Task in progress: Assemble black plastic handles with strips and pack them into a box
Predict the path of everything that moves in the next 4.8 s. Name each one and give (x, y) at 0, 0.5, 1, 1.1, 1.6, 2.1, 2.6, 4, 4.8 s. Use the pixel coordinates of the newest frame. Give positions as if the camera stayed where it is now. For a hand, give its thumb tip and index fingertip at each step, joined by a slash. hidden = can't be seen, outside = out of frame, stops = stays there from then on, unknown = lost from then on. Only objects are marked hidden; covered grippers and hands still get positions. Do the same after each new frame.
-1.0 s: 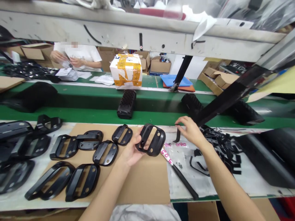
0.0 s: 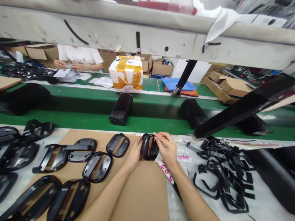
black plastic handle with oval base: (149, 147) (147, 148) (146, 144) (147, 145) (148, 145) (148, 145) (148, 147) (158, 139) (156, 139)
curved black plastic strip: (151, 145) (149, 148) (149, 143) (150, 143) (150, 143) (150, 143) (151, 145) (151, 133) (150, 133)
left hand: (147, 139)/(148, 138) (147, 139)/(147, 137) (143, 135)/(144, 138) (142, 134)/(144, 139) (145, 136)/(145, 139) (143, 135)/(144, 140) (141, 132)/(144, 141) (147, 138)/(149, 143) (144, 137)/(147, 144)
right hand: (157, 137)/(153, 134) (154, 139)/(153, 137) (141, 154)/(149, 131) (143, 151)/(149, 131) (144, 151)/(148, 134) (144, 151)/(148, 134) (145, 153)/(147, 134) (159, 140)/(162, 129) (156, 143)/(160, 129)

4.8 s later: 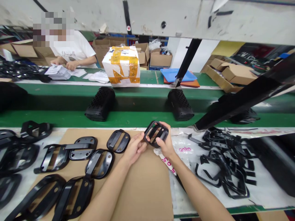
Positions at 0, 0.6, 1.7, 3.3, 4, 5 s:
black plastic handle with oval base: (156, 134) (153, 143) (154, 145) (140, 139) hidden (145, 147)
curved black plastic strip: (150, 128) (149, 139) (149, 141) (131, 133) hidden (136, 141)
hammer with white-wrapped head: (172, 169) (172, 169) (162, 172) (155, 151) (160, 143) (157, 151)
left hand: (144, 133)/(147, 139) (142, 139)/(147, 136) (143, 142)/(147, 135) (145, 132)/(146, 135) unknown
right hand: (156, 138)/(160, 123) (167, 154)/(167, 139) (163, 167)/(159, 165) (150, 141)/(151, 140) (153, 140)/(155, 136) (147, 143)/(152, 145)

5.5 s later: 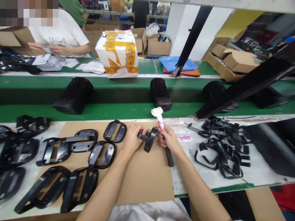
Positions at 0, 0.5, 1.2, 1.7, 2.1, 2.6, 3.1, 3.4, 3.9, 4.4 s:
black plastic handle with oval base: (149, 139) (154, 134) (156, 135) (156, 134) (155, 136) (142, 130) (152, 123) (153, 124) (153, 124) (144, 134)
curved black plastic strip: (143, 138) (148, 130) (151, 133) (151, 131) (150, 132) (131, 124) (143, 115) (144, 117) (143, 117) (143, 124)
hammer with white-wrapped head: (163, 135) (176, 163) (165, 159) (174, 160) (175, 154) (173, 144) (179, 155) stops
left hand: (145, 129)/(143, 134) (144, 132)/(145, 124) (145, 135)/(147, 123) (145, 135)/(147, 124) (144, 134)/(146, 126) (144, 125)/(143, 133) (143, 130)/(144, 131) (140, 129)/(144, 130) (138, 123)/(142, 130) (134, 119)/(135, 133)
right hand: (156, 128)/(156, 126) (172, 152)/(168, 149) (167, 155)/(163, 150) (165, 156)/(162, 151) (169, 154)/(167, 145) (165, 140)/(162, 132) (147, 125)/(145, 128) (148, 127)/(147, 129) (149, 127)/(146, 131) (158, 128)/(151, 121)

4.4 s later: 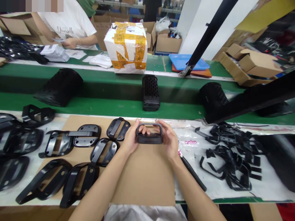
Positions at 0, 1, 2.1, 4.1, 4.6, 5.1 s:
black plastic handle with oval base: (149, 135) (155, 143) (156, 144) outside outside outside
curved black plastic strip: (149, 124) (153, 130) (154, 130) outside outside hidden
left hand: (141, 118)/(140, 132) (149, 127)/(148, 136) (149, 125)/(148, 135) outside outside outside/(5, 178)
right hand: (164, 129)/(158, 121) (155, 132)/(150, 127) (153, 132)/(150, 127) unknown

